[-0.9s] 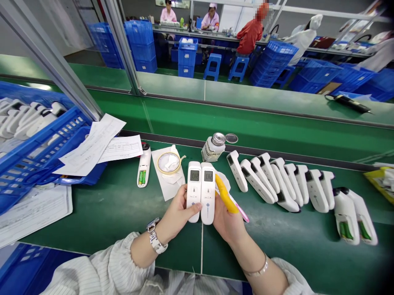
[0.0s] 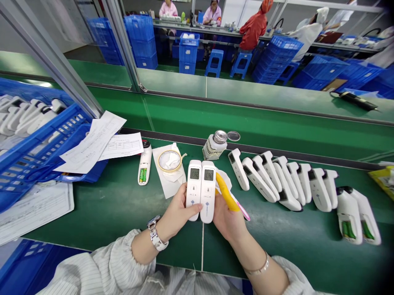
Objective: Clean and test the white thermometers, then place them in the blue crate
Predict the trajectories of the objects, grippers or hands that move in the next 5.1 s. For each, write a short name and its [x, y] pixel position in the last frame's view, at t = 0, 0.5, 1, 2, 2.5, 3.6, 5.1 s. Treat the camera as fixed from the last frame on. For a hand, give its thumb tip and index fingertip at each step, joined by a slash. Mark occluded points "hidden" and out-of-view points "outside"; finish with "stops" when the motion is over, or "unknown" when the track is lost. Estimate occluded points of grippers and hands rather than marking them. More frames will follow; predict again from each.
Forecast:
white thermometer: [194, 189] [195, 191] [195, 189] [201, 196] [201, 196] [176, 177] outside
white thermometer: [208, 191] [209, 193] [209, 192] [210, 202] [210, 202] [203, 203] hidden
left hand: [204, 204]/[198, 184] [197, 195]/[199, 182] [189, 186]/[197, 177] [206, 210]/[201, 181] [206, 211]/[202, 183] [158, 168]/[160, 162] unknown
right hand: [225, 186]/[212, 175] [221, 186]/[212, 177] [222, 185]/[213, 175] [209, 197]/[206, 186] [210, 197]/[206, 188] [208, 187]/[205, 185] outside

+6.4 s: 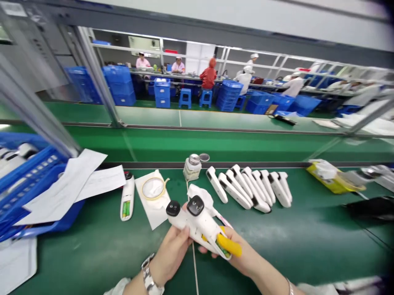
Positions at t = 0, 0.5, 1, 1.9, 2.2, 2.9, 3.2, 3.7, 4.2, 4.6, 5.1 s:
white thermometer: [187, 224] [174, 222] [171, 221] [170, 221] [171, 221] [170, 216] [173, 218] [173, 218] [173, 219] [178, 220] [180, 218]
white thermometer: [209, 227] [196, 199] [183, 214] [182, 213] [182, 213] [182, 211] [182, 212] [181, 213] [182, 217] [186, 220] [190, 221]
pink and white toothbrush: [224, 221] [224, 221] [224, 221] [224, 221] [224, 221] [224, 221] [224, 221] [224, 221] [224, 221] [227, 214] [213, 223]
left hand: [188, 223]/[192, 212] [171, 208]/[176, 209] [159, 203]/[170, 195] [160, 203]/[170, 196] [159, 204]/[169, 195] [168, 207]/[170, 196] [173, 209]/[174, 198] [174, 210]/[173, 198] [186, 220]/[178, 201] [193, 232]/[180, 202] [193, 241]/[181, 200]
right hand: [217, 236]/[206, 244] [206, 204]/[195, 205] [184, 224]/[181, 207] [184, 233]/[180, 206] [187, 228]/[181, 206] [185, 231]/[183, 207] [184, 236]/[179, 218] [187, 231]/[181, 212] [192, 230]/[186, 214] [226, 217]/[223, 208] [230, 233]/[224, 226]

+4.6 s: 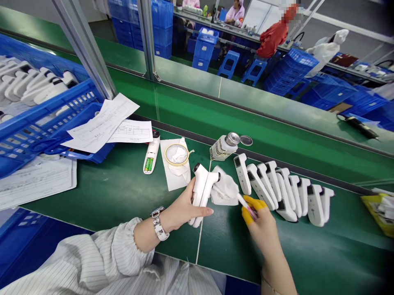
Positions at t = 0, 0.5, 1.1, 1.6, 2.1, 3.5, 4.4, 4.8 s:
white thermometer: [198, 193] [202, 193] [204, 193] [209, 194] [212, 207] [206, 201] [204, 198] [204, 196]
white thermometer: [206, 197] [211, 200] [215, 198] [221, 200] [222, 218] [213, 211] [220, 200] [217, 203]
pink and white toothbrush: [247, 206] [233, 210] [249, 198] [247, 196] [243, 193] stops
left hand: [214, 211]/[203, 177] [214, 220]/[206, 177] [214, 220]/[210, 181] [215, 228]/[215, 187] [215, 239]/[218, 199] [207, 197]/[213, 188] [205, 191]/[209, 185] [205, 190]/[210, 183]
right hand: [244, 209]/[243, 199] [250, 227]/[244, 218] [260, 213]/[256, 212] [243, 206]/[251, 185] [231, 218]/[231, 201] [225, 198]/[220, 188] [226, 192]/[217, 188] [225, 192]/[217, 187]

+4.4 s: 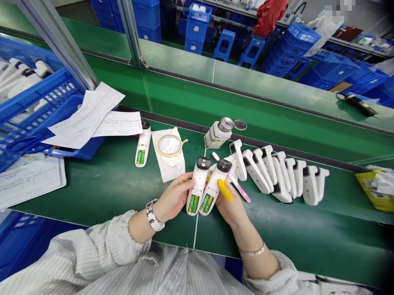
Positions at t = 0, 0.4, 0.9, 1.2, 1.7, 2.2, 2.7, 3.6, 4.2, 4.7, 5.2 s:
white thermometer: [198, 186] [198, 185] [199, 186] [199, 186] [203, 187] [201, 187] [194, 181] [198, 179] [196, 182] [196, 184] [198, 175]
white thermometer: [214, 188] [212, 190] [211, 190] [212, 190] [219, 191] [216, 194] [214, 181] [237, 177] [226, 194] [223, 196] [224, 191]
left hand: [198, 180]/[203, 174] [198, 179]/[204, 171] [199, 180]/[204, 172] [199, 180]/[204, 171] [200, 183]/[207, 172] [200, 183]/[205, 178] [198, 181]/[201, 179] [199, 185]/[193, 163] [200, 188]/[200, 171] [198, 188]/[200, 173] [205, 197]/[201, 177]
right hand: [219, 179]/[211, 176] [219, 179]/[211, 175] [219, 179]/[211, 175] [220, 180]/[210, 175] [228, 187]/[218, 178] [220, 179]/[212, 179] [222, 182]/[215, 172] [238, 192]/[227, 175] [230, 181]/[219, 178] [225, 188]/[218, 182] [227, 181]/[220, 180]

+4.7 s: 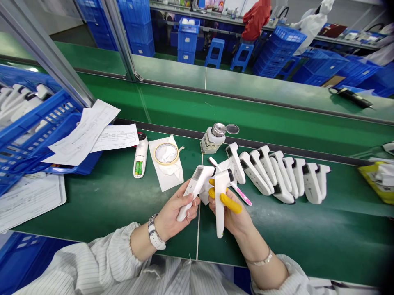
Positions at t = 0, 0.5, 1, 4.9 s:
white thermometer: [193, 192] [194, 183] [211, 246] hidden
white thermometer: [220, 202] [222, 197] [204, 204] hidden
white thermometer: [312, 184] [312, 184] [312, 184] [332, 194]
white thermometer: [322, 181] [322, 181] [322, 181] [349, 199]
left hand: [195, 196]/[197, 180] [202, 204]/[198, 184] [204, 217]/[209, 204] unknown
right hand: [221, 193]/[214, 187] [224, 186]/[217, 185] [202, 212]/[197, 191] [324, 198]/[326, 197]

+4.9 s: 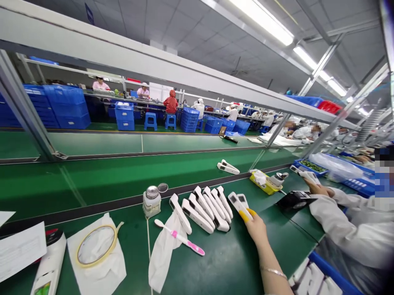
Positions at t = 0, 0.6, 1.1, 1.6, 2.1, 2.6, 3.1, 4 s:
white thermometer: [239, 207] outside [129, 285] [125, 287] [122, 288] [117, 292] outside [122, 289]
white thermometer: [246, 207] outside outside outside outside outside outside outside
right hand: [241, 212]/[243, 209] outside/[141, 289] outside/[135, 292] outside/[128, 290] outside outside outside outside

